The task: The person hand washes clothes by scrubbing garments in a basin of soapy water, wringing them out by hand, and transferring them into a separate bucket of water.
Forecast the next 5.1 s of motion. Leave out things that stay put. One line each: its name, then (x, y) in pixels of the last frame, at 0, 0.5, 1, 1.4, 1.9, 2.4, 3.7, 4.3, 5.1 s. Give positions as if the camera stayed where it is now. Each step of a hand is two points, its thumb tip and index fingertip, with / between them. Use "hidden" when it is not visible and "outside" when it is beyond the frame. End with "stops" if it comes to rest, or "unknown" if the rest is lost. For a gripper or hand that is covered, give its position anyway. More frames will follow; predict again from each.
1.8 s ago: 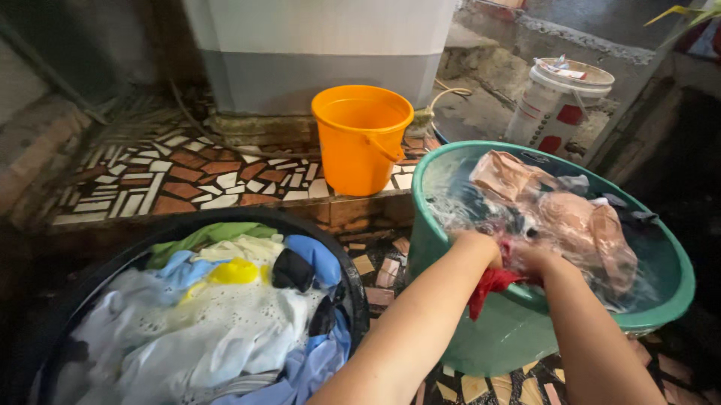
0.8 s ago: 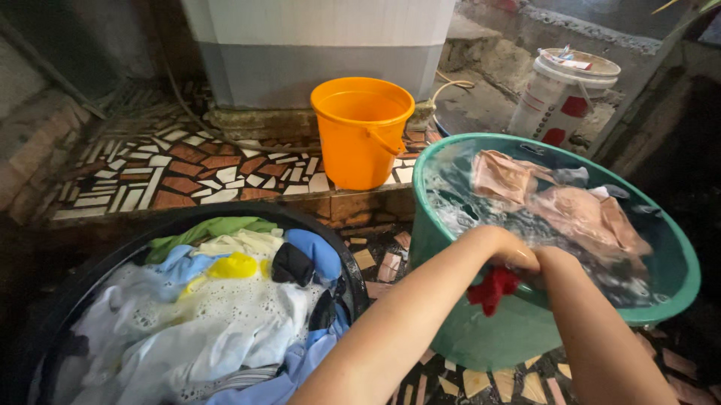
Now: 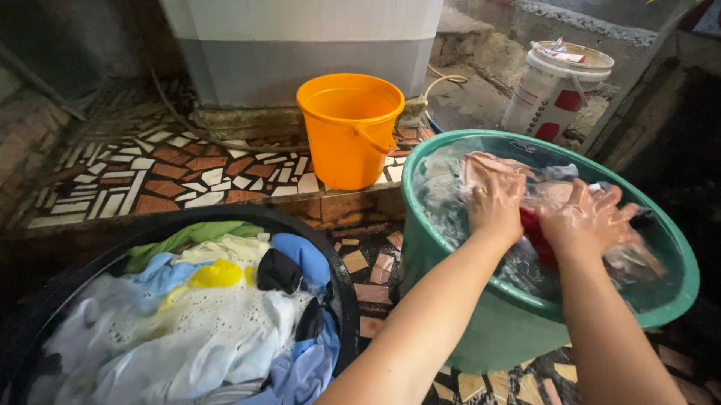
red garment: (535, 233) (551, 266) (558, 275) (519, 269) (527, 258) (573, 272) hidden hidden hidden
beige bra: (543, 196) (534, 211) (528, 210) (578, 242) hidden hidden hidden hidden hidden
pale cream garment: (225, 251) (225, 251) (225, 251) (225, 251) (225, 251) (225, 251) (225, 251) (225, 251) (227, 298)
left hand: (515, 218)/(518, 174) (510, 243)/(508, 214) (510, 232)/(507, 207) (492, 256)/(481, 239) (500, 244)/(489, 236) (451, 242)/(448, 231) (167, 343)/(156, 317) (182, 315)/(180, 306) (207, 341)/(217, 308)
right hand: (538, 210)/(578, 181) (525, 257)/(536, 245) (514, 239)/(518, 222) (514, 267)/(522, 245) (534, 254)/(536, 244) (477, 198)/(470, 191) (233, 342)/(226, 301) (237, 274)/(246, 272) (212, 334)/(212, 329)

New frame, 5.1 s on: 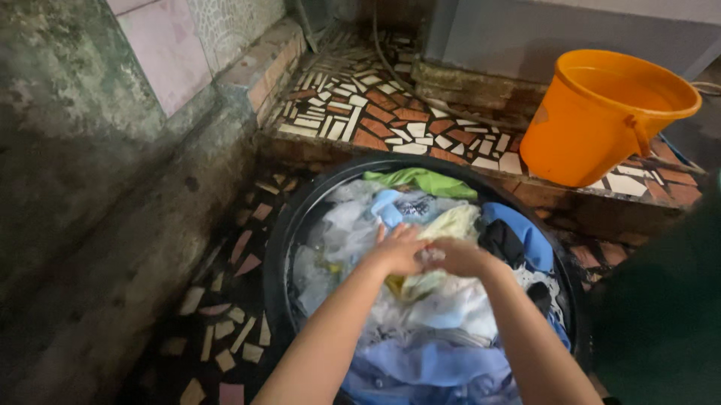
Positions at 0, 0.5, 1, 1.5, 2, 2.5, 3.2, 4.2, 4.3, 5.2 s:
pale cream garment: (445, 234) (440, 250) (409, 268) (420, 281) (411, 263) (449, 233) (426, 267) (431, 264) (438, 252) (480, 201)
left hand: (419, 264)/(429, 239) (412, 269)/(414, 258) (409, 256)/(400, 252) (405, 284)/(407, 272) (428, 216)/(447, 210) (435, 219)/(430, 204) (416, 239)/(415, 235) (426, 248)/(416, 220) (433, 257)/(423, 207) (464, 197)/(461, 190)
right hand: (427, 260)/(419, 255) (430, 273)/(433, 269) (432, 274)/(422, 265) (430, 289)/(428, 283) (435, 251)/(435, 242) (486, 173)/(486, 177) (436, 241)/(444, 237) (440, 241)/(448, 242) (453, 211)/(454, 217) (506, 182)/(476, 179)

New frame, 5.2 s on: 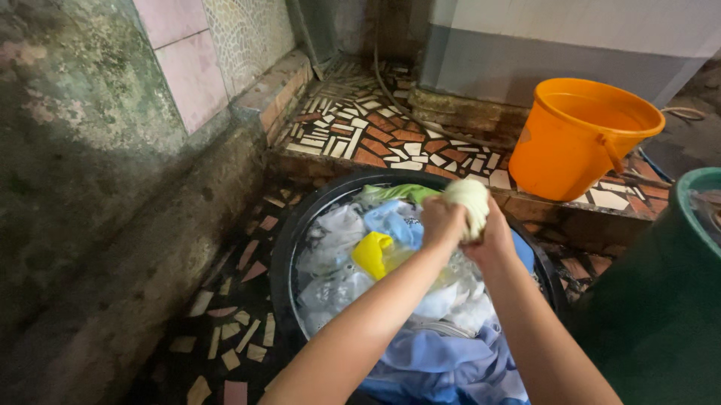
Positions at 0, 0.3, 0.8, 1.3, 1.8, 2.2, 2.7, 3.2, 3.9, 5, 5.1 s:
pale cream garment: (467, 206) (439, 226) (430, 243) (437, 260) (529, 232) (708, 209) outside outside outside hidden hidden
bright yellow garment: (374, 254) (374, 254) (374, 254) (374, 254) (374, 254) (374, 254) (374, 254) (374, 254) (374, 254) (400, 264) (405, 254)
left hand: (455, 205)/(452, 199) (430, 203)/(446, 203) (440, 228)/(446, 234) (439, 255)/(438, 256) (507, 224)/(515, 225) (666, 205)/(651, 182) outside outside (532, 239)/(525, 230) (383, 267)/(386, 249) (396, 249)/(398, 235)
right hand: (490, 190)/(465, 188) (437, 207)/(434, 212) (427, 243)/(433, 248) (426, 277)/(428, 278) (556, 208)/(552, 212) outside outside outside (567, 205)/(563, 203) (392, 253)/(398, 253) (407, 229)/(408, 225)

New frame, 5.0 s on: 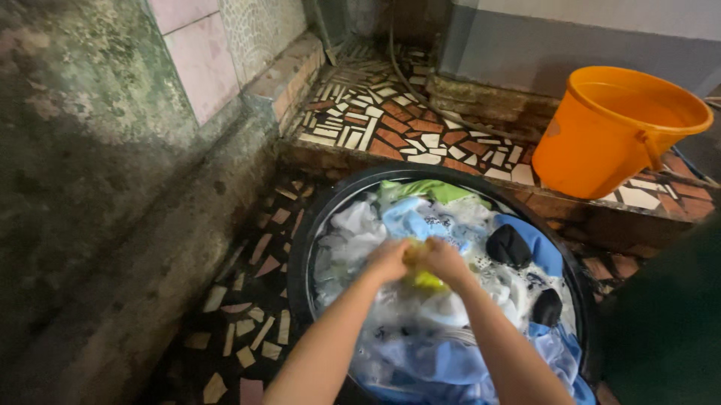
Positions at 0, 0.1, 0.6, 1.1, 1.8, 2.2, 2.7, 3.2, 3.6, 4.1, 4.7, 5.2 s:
bright yellow garment: (424, 268) (431, 259) (453, 270) (432, 271) (441, 226) stops
grey striped garment with black trim: (453, 336) (453, 336) (453, 336) (458, 330) (466, 322) (461, 303) (461, 258) (451, 269) (447, 273) (458, 267) (450, 280) (461, 268)
left hand: (404, 269)/(408, 250) (420, 252)/(421, 236) (436, 243)/(440, 222) (413, 299)/(422, 273) (451, 340)/(455, 297) (445, 282)/(446, 275) (435, 223)/(434, 211) (435, 309)/(444, 272) (437, 284)/(441, 269) (437, 229)/(442, 224) (433, 306)/(434, 256) (454, 243)/(450, 240)
right hand: (415, 255)/(421, 255) (432, 231)/(433, 227) (472, 233)/(475, 227) (428, 297)/(425, 298) (481, 353)/(456, 305) (459, 294)/(461, 286) (485, 236)/(480, 217) (456, 296)/(442, 269) (460, 283)/(458, 271) (486, 248)/(488, 238) (442, 288)/(446, 274) (472, 273)/(468, 252)

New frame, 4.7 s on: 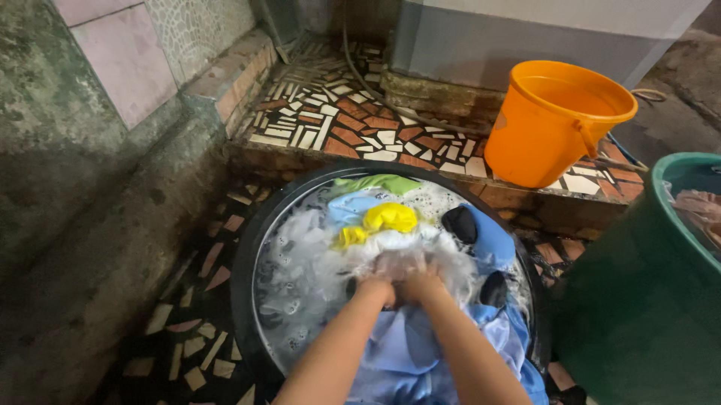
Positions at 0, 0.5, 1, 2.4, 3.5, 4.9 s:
grey striped garment with black trim: (403, 276) (412, 264) (442, 222) (488, 226) (568, 253) outside
left hand: (389, 303)/(388, 253) (405, 238)/(402, 235) (417, 154)/(434, 168) (461, 192)/(452, 196) (527, 216)/(540, 228) outside
right hand: (398, 284)/(401, 270) (423, 267)/(420, 246) (428, 249)/(424, 238) (493, 185)/(474, 189) (568, 212)/(564, 220) outside

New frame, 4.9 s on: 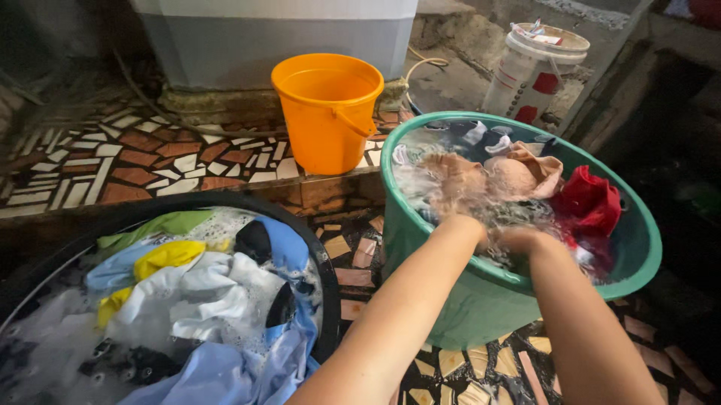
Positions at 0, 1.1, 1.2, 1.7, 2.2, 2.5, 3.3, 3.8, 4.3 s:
grey striped garment with black trim: (501, 231) (565, 274) (565, 274) (565, 274) hidden hidden hidden hidden hidden
small black garment: (133, 363) (133, 363) (133, 363) (133, 363) (133, 363) (168, 364) (171, 340) (193, 338) (169, 319)
left hand: (476, 238)/(473, 226) (463, 217)/(465, 201) (441, 215)/(442, 196) (245, 233)/(245, 227) (156, 316)/(164, 295) (173, 386)/(180, 346) (190, 314)/(192, 290) (211, 344)/(208, 302) (199, 318)/(188, 287)
right hand: (486, 243)/(492, 234) (481, 187)/(486, 192) (451, 179)/(457, 184) (255, 219)/(268, 219) (201, 299)/(209, 295) (196, 359)/(209, 337) (202, 308)/(202, 292) (219, 316)/(231, 310) (219, 285)/(219, 272)

